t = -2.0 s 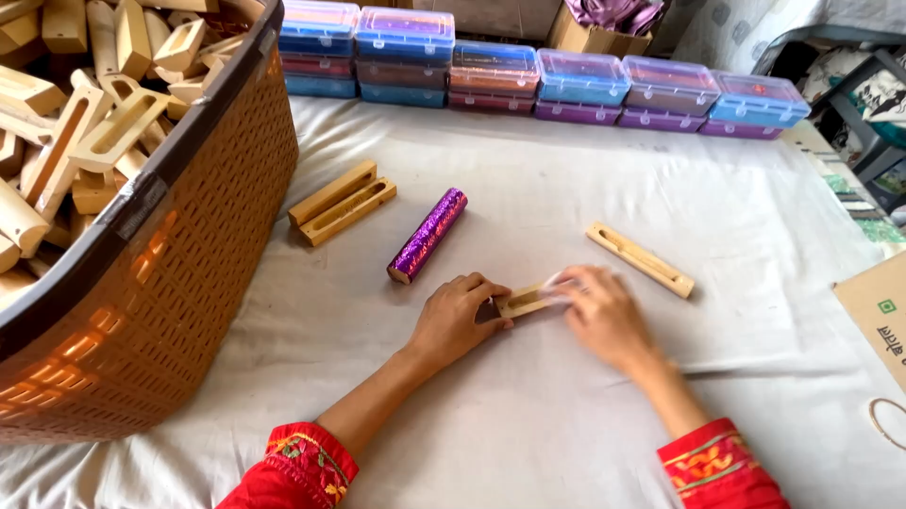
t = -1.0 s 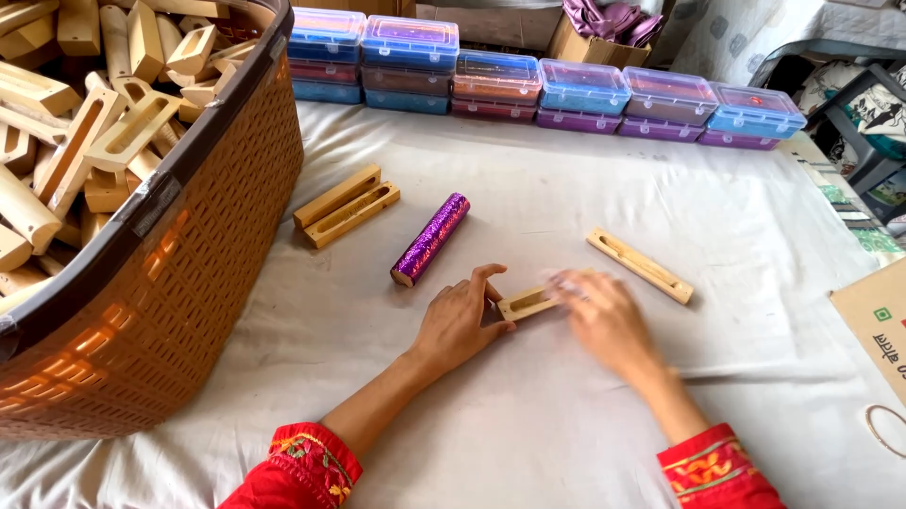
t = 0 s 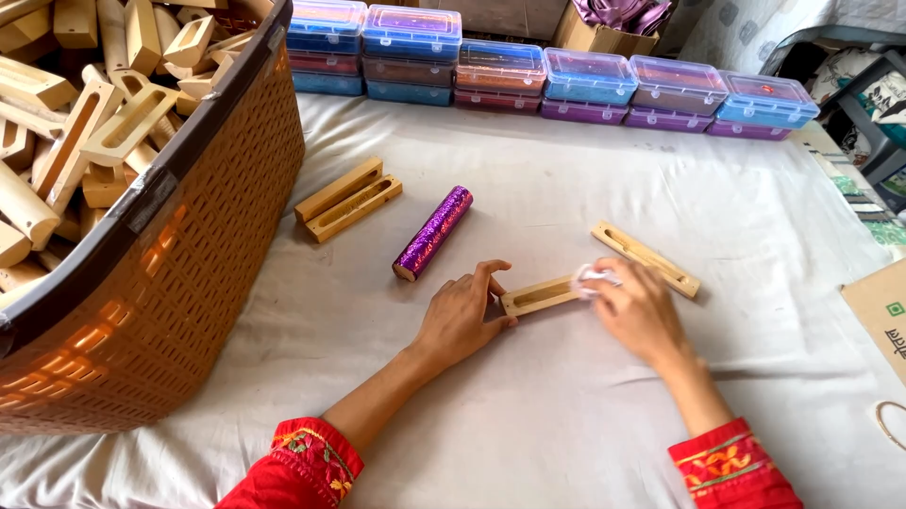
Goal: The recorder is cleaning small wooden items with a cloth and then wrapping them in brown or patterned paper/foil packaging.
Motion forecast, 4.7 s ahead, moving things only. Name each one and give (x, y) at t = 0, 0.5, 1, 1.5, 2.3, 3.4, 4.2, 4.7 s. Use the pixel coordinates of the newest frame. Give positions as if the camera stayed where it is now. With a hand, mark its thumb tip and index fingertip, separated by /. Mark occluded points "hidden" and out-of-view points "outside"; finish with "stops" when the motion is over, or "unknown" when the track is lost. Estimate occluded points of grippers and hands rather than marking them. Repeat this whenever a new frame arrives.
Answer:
small white-pink cloth: (592, 281) (576, 283) (574, 296) (589, 287) (567, 306) (581, 280) (531, 303) (504, 295)
left hand: (515, 323)/(504, 267) (514, 322)/(502, 265) (514, 325)/(503, 267) (514, 323)/(503, 267) (512, 322)/(502, 266) (516, 321)/(500, 263) (503, 298)/(499, 289) (508, 314)/(500, 274)
right hand: (594, 298)/(586, 287) (587, 299)/(576, 281) (577, 302)/(573, 287) (591, 297)/(586, 282) (562, 307)/(555, 295) (592, 295)/(571, 271) (536, 319)/(520, 291) (534, 328)/(503, 291)

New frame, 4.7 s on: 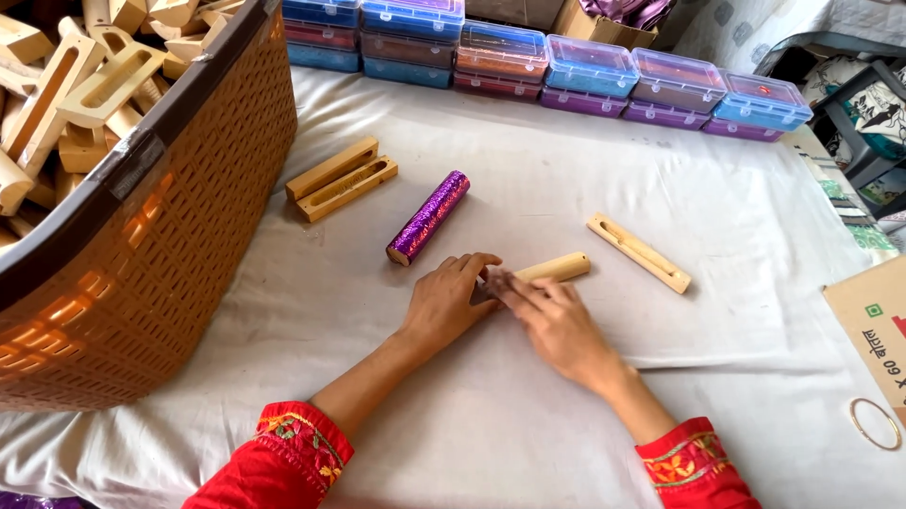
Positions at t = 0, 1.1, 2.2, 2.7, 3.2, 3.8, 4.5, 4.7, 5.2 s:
small white-pink cloth: (497, 284) (522, 279) (552, 274) (548, 274) (548, 274) (545, 276) (539, 280) (554, 269) (546, 292)
right hand: (525, 318)/(496, 280) (546, 303)/(516, 271) (564, 277)/(546, 252) (562, 279)/(546, 254) (561, 279)/(546, 254) (554, 287)/(540, 263) (552, 296)/(540, 276) (568, 293)/(557, 274) (554, 297)/(544, 280)

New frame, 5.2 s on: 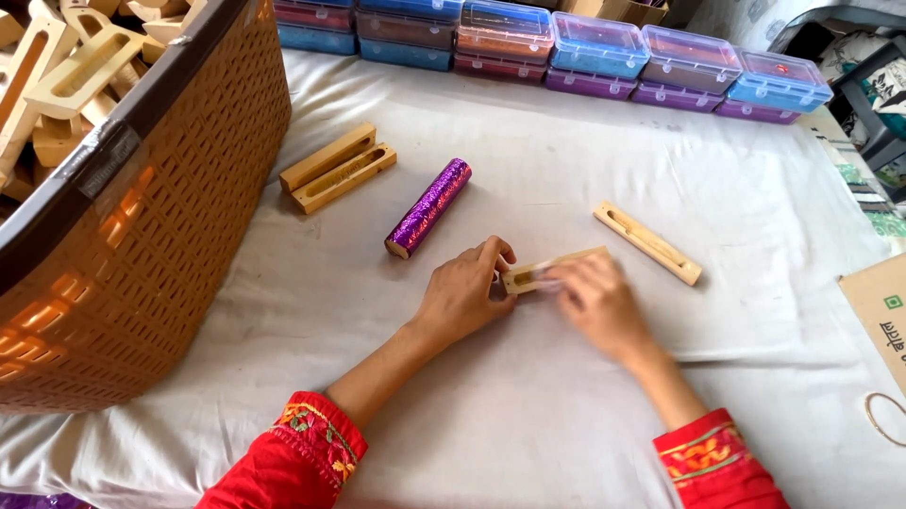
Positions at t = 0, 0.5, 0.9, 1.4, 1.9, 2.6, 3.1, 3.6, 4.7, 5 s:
small white-pink cloth: (552, 284) (539, 273) (579, 253) (593, 257) (567, 264) (519, 273) (530, 275) (544, 273) (526, 284) (585, 273)
right hand: (561, 290)/(550, 272) (554, 288)/(540, 268) (586, 272)/(566, 253) (595, 265)/(583, 244) (570, 280)/(550, 256) (538, 297)/(515, 274) (546, 297)/(527, 269) (557, 292)/(533, 266) (542, 300)/(534, 280) (586, 279)/(579, 271)

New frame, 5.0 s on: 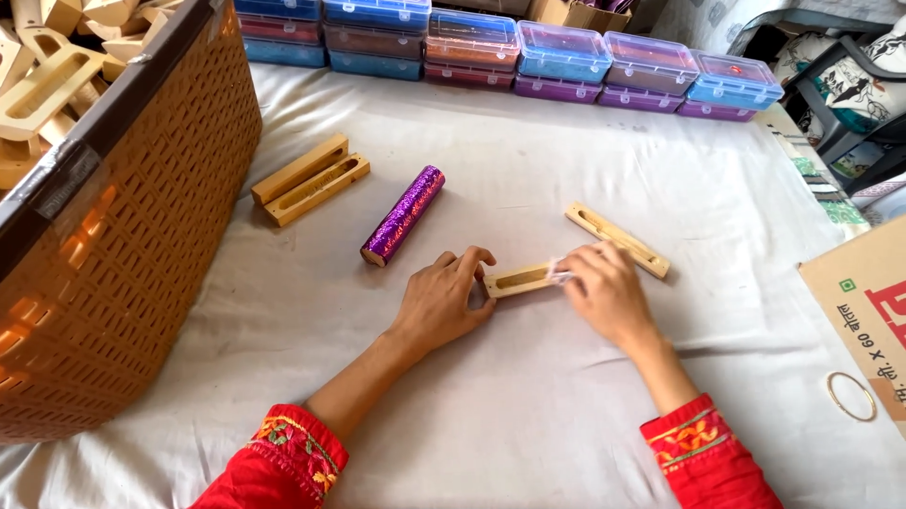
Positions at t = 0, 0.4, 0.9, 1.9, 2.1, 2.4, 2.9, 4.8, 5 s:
grooved wooden case half: (535, 277) (532, 283) (529, 279) (534, 276) (534, 277) (534, 281) (535, 284) (447, 272) (450, 273)
grooved wooden case half: (617, 239) (617, 239) (617, 239) (610, 248) (610, 234) (534, 268) (537, 275) (450, 265) (454, 265)
small white-pink cloth: (559, 273) (541, 291) (765, 244) (770, 273) stops
left hand: (489, 302)/(487, 265) (491, 303)/(485, 269) (476, 293)/(470, 262) (486, 291)/(481, 255) (487, 291)/(481, 253) (486, 291)/(473, 248) (485, 289)/(483, 259) (399, 205)/(391, 188) (408, 275)/(400, 258)
right hand: (563, 279)/(556, 272) (544, 289)/(538, 283) (738, 254)/(764, 233) (603, 263)/(615, 241) (608, 252)/(613, 230) (540, 288)/(530, 259) (554, 292)/(552, 255) outside outside

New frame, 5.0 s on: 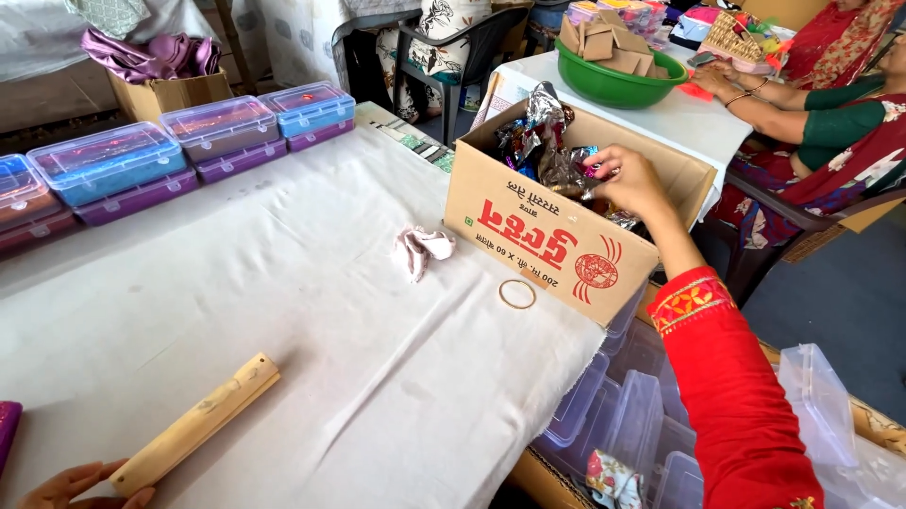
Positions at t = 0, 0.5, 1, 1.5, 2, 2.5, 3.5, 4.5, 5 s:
grooved wooden case half: (200, 431) (204, 427) (205, 425) (213, 416) (216, 412) (215, 418) (143, 399) (193, 439) (206, 368)
grooved wooden case half: (194, 423) (198, 419) (199, 416) (207, 408) (208, 404) (207, 411) (125, 394) (185, 429) (198, 377)
brown and silver foil wrapper: (569, 170) (635, 125) (610, 137) (632, 123) (665, 98) (623, 118) (227, 388) (207, 395) (214, 441)
left hand: (140, 483)/(117, 473) (147, 470)/(105, 448) (153, 480)/(134, 451) (167, 474)/(144, 447) (175, 474)/(152, 435) (172, 482)/(147, 445) (99, 486)/(59, 451) (135, 495)/(103, 457) (185, 486)/(160, 465)
right hand: (596, 198)/(589, 169) (667, 127)/(678, 102) (587, 171)/(604, 161) (627, 133)/(645, 134) (649, 125)/(657, 111) (584, 143)/(572, 120) (224, 415)/(204, 397) (223, 441)/(209, 396) (219, 408)/(221, 407)

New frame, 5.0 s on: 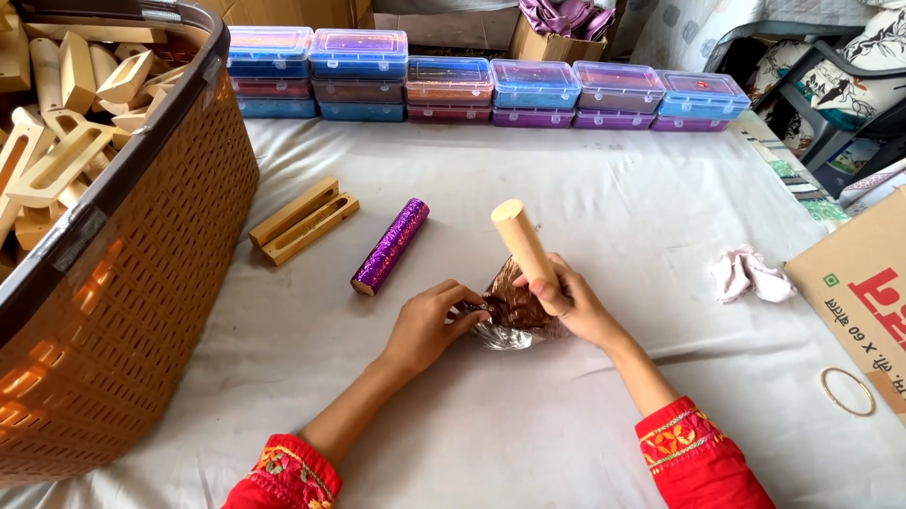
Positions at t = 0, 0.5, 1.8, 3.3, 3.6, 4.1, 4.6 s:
grooved wooden case half: (535, 256) (574, 234) (538, 247) (494, 302) (499, 298) (506, 302) (511, 302)
grooved wooden case half: (527, 259) (558, 237) (531, 252) (493, 293) (499, 290) (506, 293) (511, 291)
brown and silver foil wrapper: (512, 307) (512, 295) (503, 303) (503, 284) (504, 287) (510, 287) (513, 287)
left hand: (486, 321)/(478, 298) (443, 283)/(425, 275) (460, 319)/(451, 309) (462, 309)/(438, 286) (454, 306)/(435, 268) (471, 321)/(442, 281) (463, 304)/(440, 283)
right hand: (534, 288)/(520, 289) (562, 253)/(537, 266) (535, 280)/(534, 277) (509, 315)/(524, 280) (516, 310)/(512, 281) (526, 309)/(519, 285) (530, 311)/(550, 308)

